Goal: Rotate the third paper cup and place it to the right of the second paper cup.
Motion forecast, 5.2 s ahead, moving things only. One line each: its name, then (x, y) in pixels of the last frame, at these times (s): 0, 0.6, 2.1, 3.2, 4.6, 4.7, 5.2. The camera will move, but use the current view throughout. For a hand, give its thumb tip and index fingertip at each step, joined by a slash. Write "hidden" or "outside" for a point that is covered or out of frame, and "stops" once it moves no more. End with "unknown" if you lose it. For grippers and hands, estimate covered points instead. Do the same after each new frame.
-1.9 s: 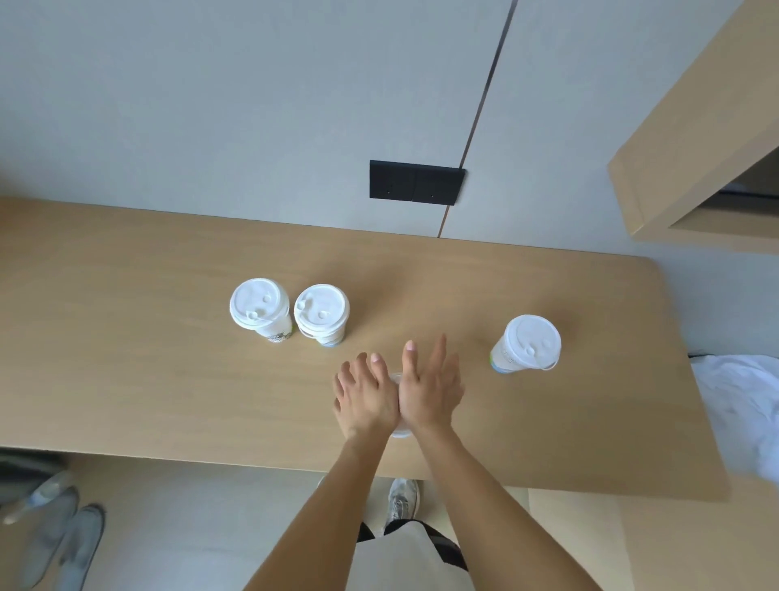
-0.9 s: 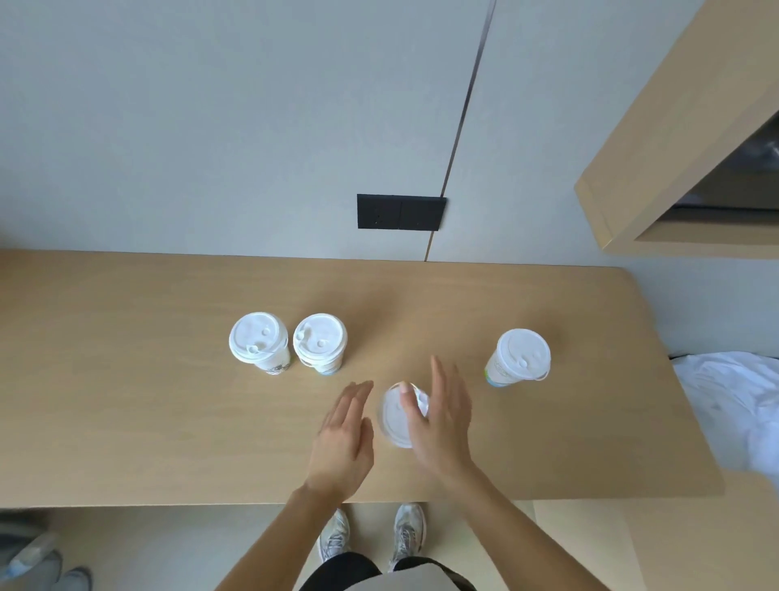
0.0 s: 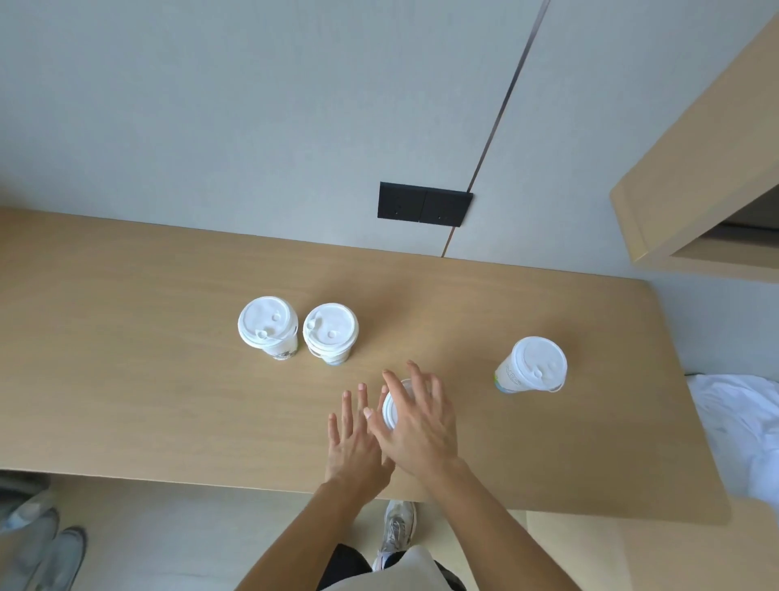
white lidded paper cup: (404, 407) (421, 417) (389, 391) (408, 401) (469, 383) (473, 384) (438, 345)
left hand: (393, 449)/(377, 391) (375, 390)/(384, 395) (334, 388)/(334, 349) (346, 395)/(350, 350) (490, 469)/(463, 381) (470, 463)/(430, 379) (453, 437)/(418, 357)
right hand: (372, 408)/(390, 378) (457, 380)/(448, 365) (423, 368)/(426, 336) (449, 384)/(448, 347) (510, 360)/(487, 355) (512, 354)/(503, 338) (416, 352)/(430, 308)

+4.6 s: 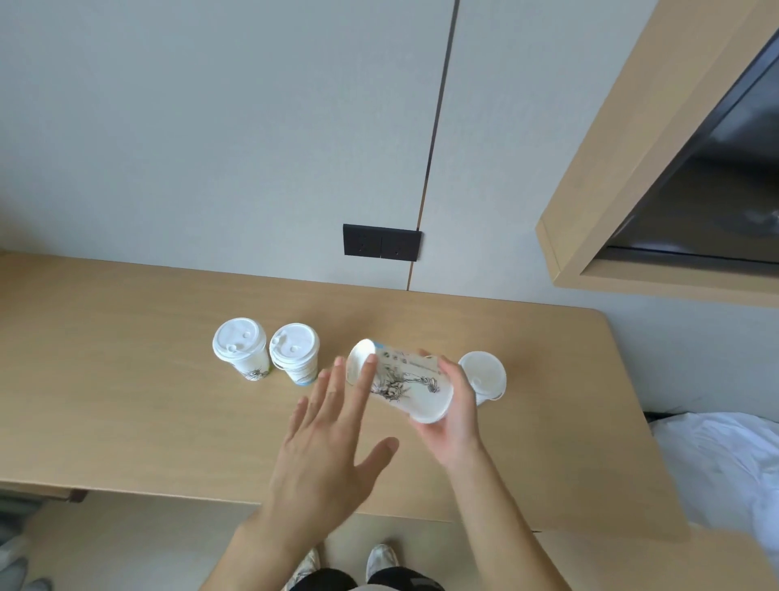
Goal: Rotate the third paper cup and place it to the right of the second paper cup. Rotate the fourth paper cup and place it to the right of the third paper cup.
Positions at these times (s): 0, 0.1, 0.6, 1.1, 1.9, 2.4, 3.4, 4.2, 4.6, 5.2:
white lidded paper cup: (400, 380) (402, 379) (382, 354) (356, 352) stops
white lidded paper cup: (482, 377) (482, 377) (482, 377) (482, 377) (482, 377) (482, 377) (459, 429) (459, 414) stops
left hand: (396, 435)/(365, 354) (385, 436)/(349, 361) (391, 433)/(362, 362) (360, 417)/(341, 364) (351, 419)/(336, 372) (433, 426)/(421, 377) (445, 507)/(428, 442) (435, 387)/(404, 386) (430, 394)/(412, 380) (464, 372)/(451, 359)
right hand: (430, 356)/(414, 354) (426, 347)/(427, 338) (359, 357)/(374, 320) (331, 363)/(346, 332) (317, 370)/(344, 319) (424, 371)/(461, 327) (429, 444)/(455, 396) (468, 378)/(497, 375) (463, 381)/(487, 378) (485, 412)/(499, 438)

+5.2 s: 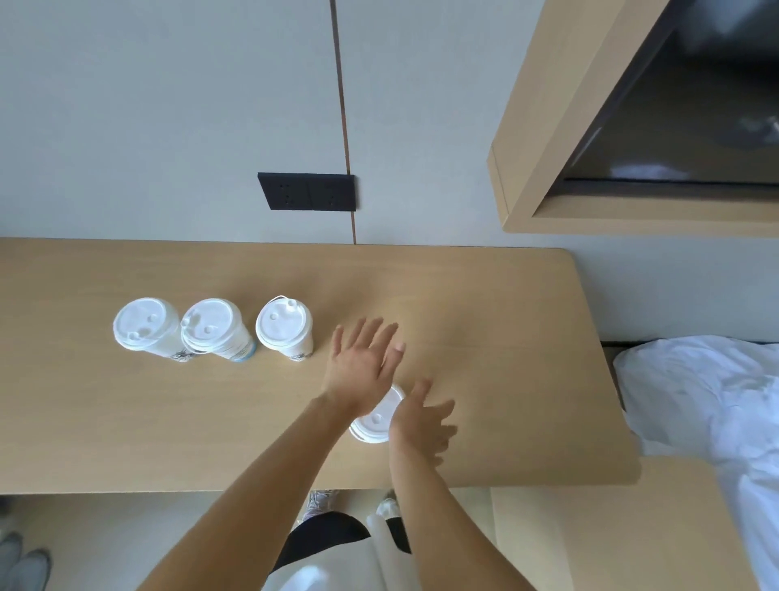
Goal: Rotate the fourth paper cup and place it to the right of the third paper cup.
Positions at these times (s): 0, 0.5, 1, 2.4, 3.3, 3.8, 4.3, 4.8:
white lidded paper cup: (379, 416) (379, 416) (379, 416) (379, 416) (379, 416) (372, 386) (360, 377) (329, 381)
left hand: (397, 344)/(390, 325) (349, 357)/(342, 350) (396, 350)/(390, 338) (354, 379)/(348, 346) (368, 416)/(334, 360) (330, 367)/(342, 371) (311, 370)/(315, 355) (284, 365)/(293, 350)
right hand: (428, 380)/(448, 402) (396, 348)/(428, 339) (409, 390)/(427, 408) (381, 344)/(415, 328) (327, 373)/(365, 345) (408, 351)/(399, 339) (400, 345)/(398, 321) (373, 348)/(378, 318)

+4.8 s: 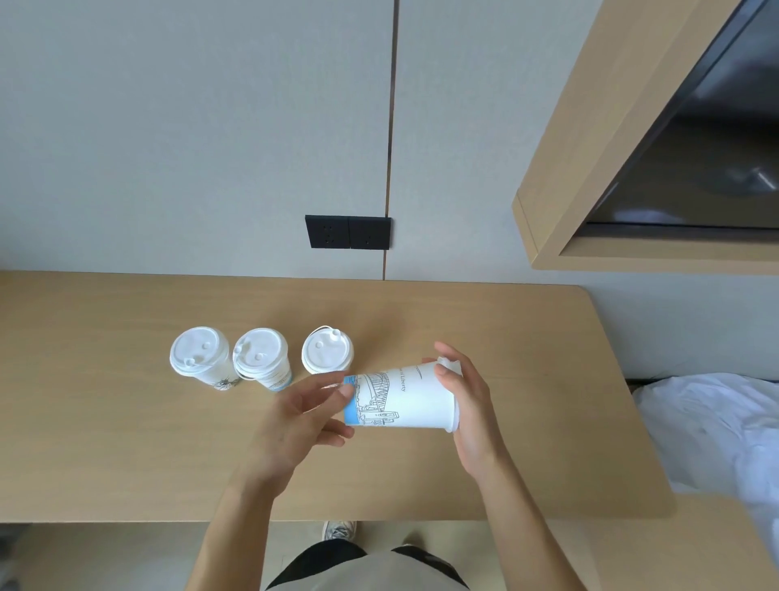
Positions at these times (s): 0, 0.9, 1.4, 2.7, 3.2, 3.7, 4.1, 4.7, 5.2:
white lidded paper cup: (403, 397) (388, 381) (384, 379) (388, 401) (422, 396) (448, 392) (412, 358) (387, 349) (391, 353)
left hand: (349, 386)/(352, 373) (335, 374)/(341, 358) (330, 365)/(335, 360) (335, 389)/(337, 366) (514, 493)/(481, 384) (463, 450)/(417, 366) (439, 454)/(396, 367) (410, 434)/(378, 365) (400, 431)/(370, 372)
right hand: (432, 369)/(429, 344) (415, 364)/(417, 338) (414, 365)/(414, 337) (426, 381)/(418, 356) unknown

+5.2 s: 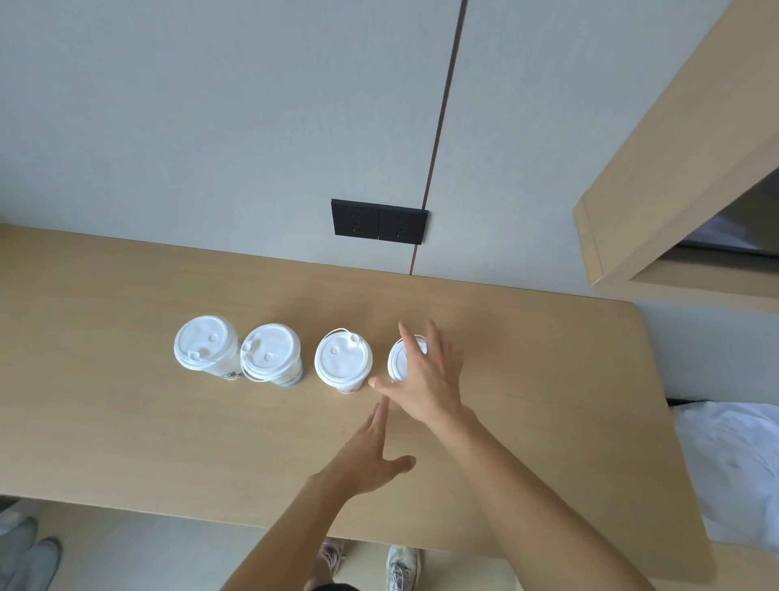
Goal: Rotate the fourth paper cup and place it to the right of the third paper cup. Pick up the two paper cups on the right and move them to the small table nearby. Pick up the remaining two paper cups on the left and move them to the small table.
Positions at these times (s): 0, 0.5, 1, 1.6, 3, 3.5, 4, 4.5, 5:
white lidded paper cup: (344, 361) (344, 361) (349, 353) (487, 377) outside outside stops
white lidded paper cup: (411, 362) (411, 362) (418, 365) (554, 425) outside stops
left hand: (416, 457)/(387, 384) (363, 431)/(324, 396) (375, 377)/(338, 344) (495, 412)/(483, 363) outside outside outside (284, 501)/(229, 430) (213, 395)/(155, 352)
right hand: (368, 377)/(403, 321) (405, 402)/(484, 357) (384, 380)/(429, 355) (504, 424)/(561, 422) outside outside outside (325, 499)/(393, 423) (231, 382)/(300, 352)

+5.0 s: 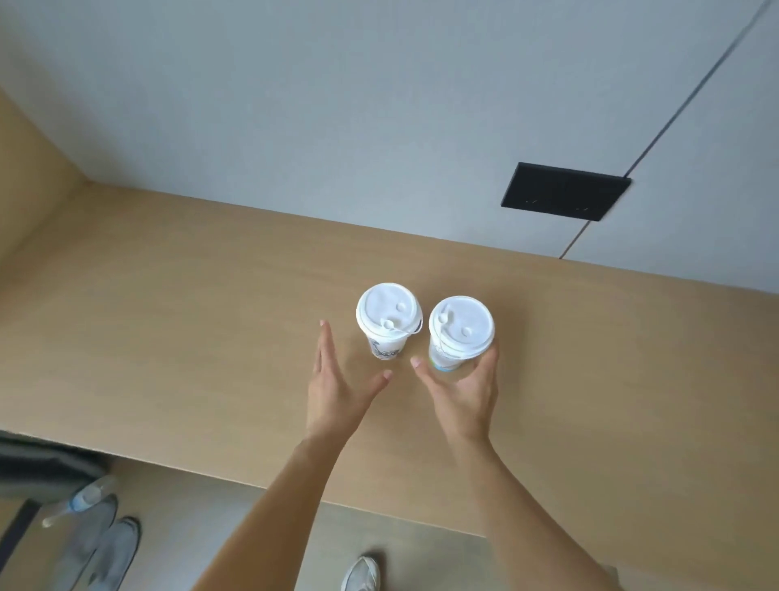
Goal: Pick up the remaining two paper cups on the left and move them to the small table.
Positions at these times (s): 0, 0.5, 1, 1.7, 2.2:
white lidded paper cup: (388, 320) (431, 311) outside outside outside
white lidded paper cup: (459, 333) (504, 330) outside outside outside
left hand: (392, 372)/(325, 320) (449, 341)/(415, 297) outside outside outside
right hand: (414, 359)/(480, 330) (467, 340)/(510, 330) outside outside outside

